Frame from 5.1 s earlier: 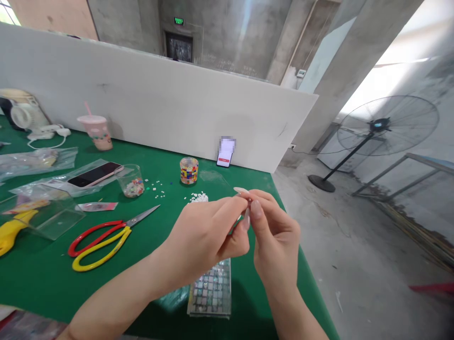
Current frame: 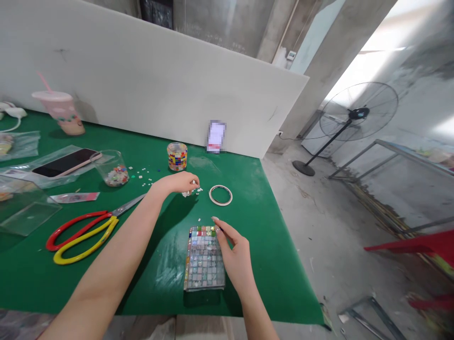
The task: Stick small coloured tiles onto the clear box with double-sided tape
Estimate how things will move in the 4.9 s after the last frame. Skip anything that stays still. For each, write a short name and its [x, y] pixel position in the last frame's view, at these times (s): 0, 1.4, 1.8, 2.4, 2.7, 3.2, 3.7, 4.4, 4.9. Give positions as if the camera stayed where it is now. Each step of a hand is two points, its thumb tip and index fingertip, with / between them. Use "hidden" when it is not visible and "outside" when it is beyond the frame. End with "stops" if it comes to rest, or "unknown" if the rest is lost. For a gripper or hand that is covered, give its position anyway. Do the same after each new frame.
white double-sided tape roll: [221, 195] [221, 195] [221, 195] [221, 195] [221, 195] [220, 196] [221, 196] [209, 162] [212, 164]
left hand: [201, 189]/[198, 188] [211, 196]/[209, 198] [192, 183]/[192, 182] [147, 173]/[140, 175] [140, 177]/[136, 173] [167, 175]/[162, 170] [193, 162]/[189, 161] [200, 151]/[203, 153] [199, 140]/[202, 149]
right hand: [218, 229]/[212, 220] [221, 226]/[214, 218] [222, 223]/[216, 213] [217, 226]/[214, 217] [238, 216]/[231, 208] [220, 203]/[223, 197] [217, 205]/[220, 200] [218, 167]/[217, 176] [224, 181]/[221, 183]

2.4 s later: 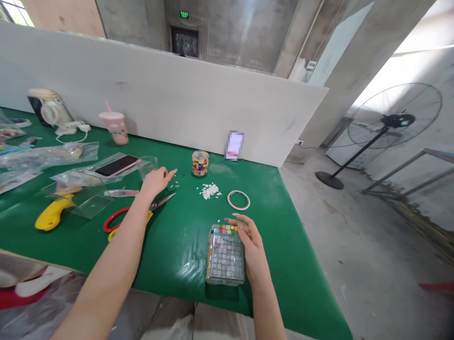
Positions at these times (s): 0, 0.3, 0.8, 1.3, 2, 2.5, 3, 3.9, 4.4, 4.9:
white double-sided tape roll: [239, 200] [239, 200] [239, 200] [239, 200] [233, 165] [237, 166] [238, 171] [251, 162] [244, 166] [244, 165]
left hand: [176, 175]/[170, 177] [170, 178]/[167, 175] [191, 178]/[187, 174] [216, 167]/[212, 166] [225, 156]/[227, 158] [226, 146]/[228, 154] [225, 151]/[235, 156] [240, 172]/[245, 140] [231, 171]/[236, 146] [233, 168]/[237, 145]
right hand: [237, 225]/[234, 217] [256, 218]/[250, 211] [238, 207]/[242, 201] [236, 208]/[238, 204] [240, 170]/[239, 177] [247, 180]/[244, 181] [245, 185]/[242, 187] [262, 175]/[255, 178] [260, 174]/[250, 179] [258, 179]/[250, 182]

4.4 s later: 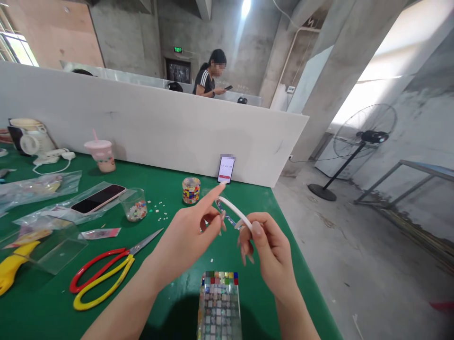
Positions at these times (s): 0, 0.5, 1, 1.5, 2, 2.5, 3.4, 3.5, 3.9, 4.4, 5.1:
white double-sided tape roll: [234, 214] [234, 214] [231, 217] [243, 216] [242, 222] [250, 220] [240, 219] [244, 218] [237, 222] [237, 228] [236, 230]
small dark blue tile: hidden hidden hidden hidden hidden hidden hidden hidden [225, 212] [220, 217] [226, 228]
left hand: [221, 218]/[226, 187] [223, 216]/[226, 187] [219, 216]/[227, 190] [222, 220]/[232, 193] [224, 222]/[231, 191] [227, 253]/[248, 211] [214, 218]/[218, 219] [212, 210]/[217, 212] [220, 212]/[229, 209] [226, 225]/[232, 213] [231, 232]/[237, 229]
right hand: [252, 225]/[241, 230] [251, 230]/[242, 234] [248, 225]/[237, 237] [265, 232]/[241, 236] [264, 239]/[247, 240] [248, 242]/[237, 226] [254, 232]/[234, 217] [253, 235]/[236, 217] [248, 233]/[230, 221] [251, 235]/[231, 226] [247, 241]/[228, 232]

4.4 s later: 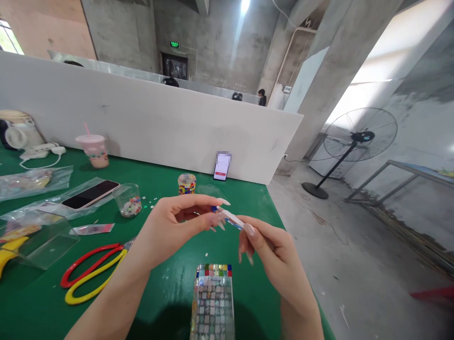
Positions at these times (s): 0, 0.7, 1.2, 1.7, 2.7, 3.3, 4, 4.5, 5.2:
small dark blue tile: [214, 209] [220, 220] hidden hidden [223, 221] [241, 239] [233, 239] [220, 221] [237, 258]
left hand: [220, 217]/[226, 204] [226, 223]/[231, 220] [222, 215]/[232, 192] [229, 210]/[234, 196] [225, 210]/[230, 201] [222, 214]/[227, 214] [234, 216]/[231, 234] [219, 203]/[221, 229] [249, 246]/[222, 251]
right hand: [244, 226]/[226, 218] [241, 232]/[222, 224] [239, 235]/[221, 227] [237, 231]/[220, 226] [235, 221]/[220, 203] [242, 240]/[236, 231] [237, 242]/[231, 227] [229, 244]/[226, 215] [233, 255]/[226, 249]

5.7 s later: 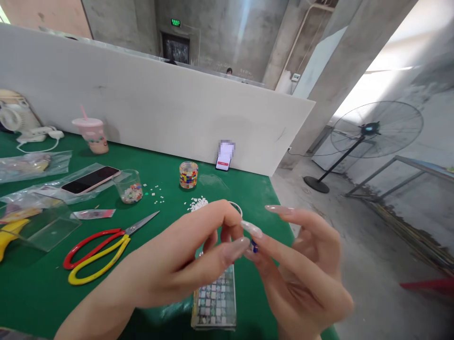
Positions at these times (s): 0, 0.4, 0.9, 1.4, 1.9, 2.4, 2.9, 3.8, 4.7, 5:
small dark blue tile: [254, 247] [240, 226] [250, 218] [256, 231] [272, 229] [273, 227] [271, 227] [271, 232] [274, 239] [273, 237]
left hand: [240, 235]/[239, 251] [230, 239]/[255, 223] [242, 223]/[253, 221] [245, 227]/[257, 222] [247, 231]/[268, 223] [250, 237]/[261, 223] [250, 233]/[262, 222] [246, 241]/[264, 226] [247, 246]/[263, 236] [250, 249]/[266, 229]
right hand: [260, 238]/[261, 231] [257, 238]/[244, 218] [272, 238]/[258, 204] [258, 225]/[239, 248] [273, 220]/[263, 259] [271, 217]/[267, 248] [267, 219]/[263, 248] [267, 222]/[263, 255] [268, 231]/[273, 266] [268, 229]/[273, 262]

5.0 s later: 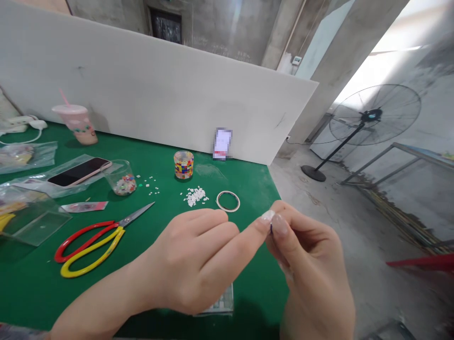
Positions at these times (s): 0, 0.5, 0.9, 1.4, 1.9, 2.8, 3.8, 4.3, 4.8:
small dark blue tile: [271, 228] [272, 231] [272, 227] [270, 226] [268, 219] [271, 211] [261, 211] [241, 236] [231, 249]
left hand: [245, 241]/[263, 219] [244, 239]/[263, 222] [245, 245]/[263, 223] [239, 238]/[261, 217] [243, 239]/[259, 216] [251, 228]/[263, 205] [245, 218]/[253, 206] [214, 181]/[218, 182] [203, 197]/[199, 194]
right hand: [265, 220]/[271, 253] [268, 220]/[273, 258] [265, 218]/[264, 248] [266, 217]/[265, 249] [265, 206]/[264, 241] [273, 199]/[267, 231] [259, 203]/[257, 229] [234, 216]/[233, 227] [236, 254]/[227, 248]

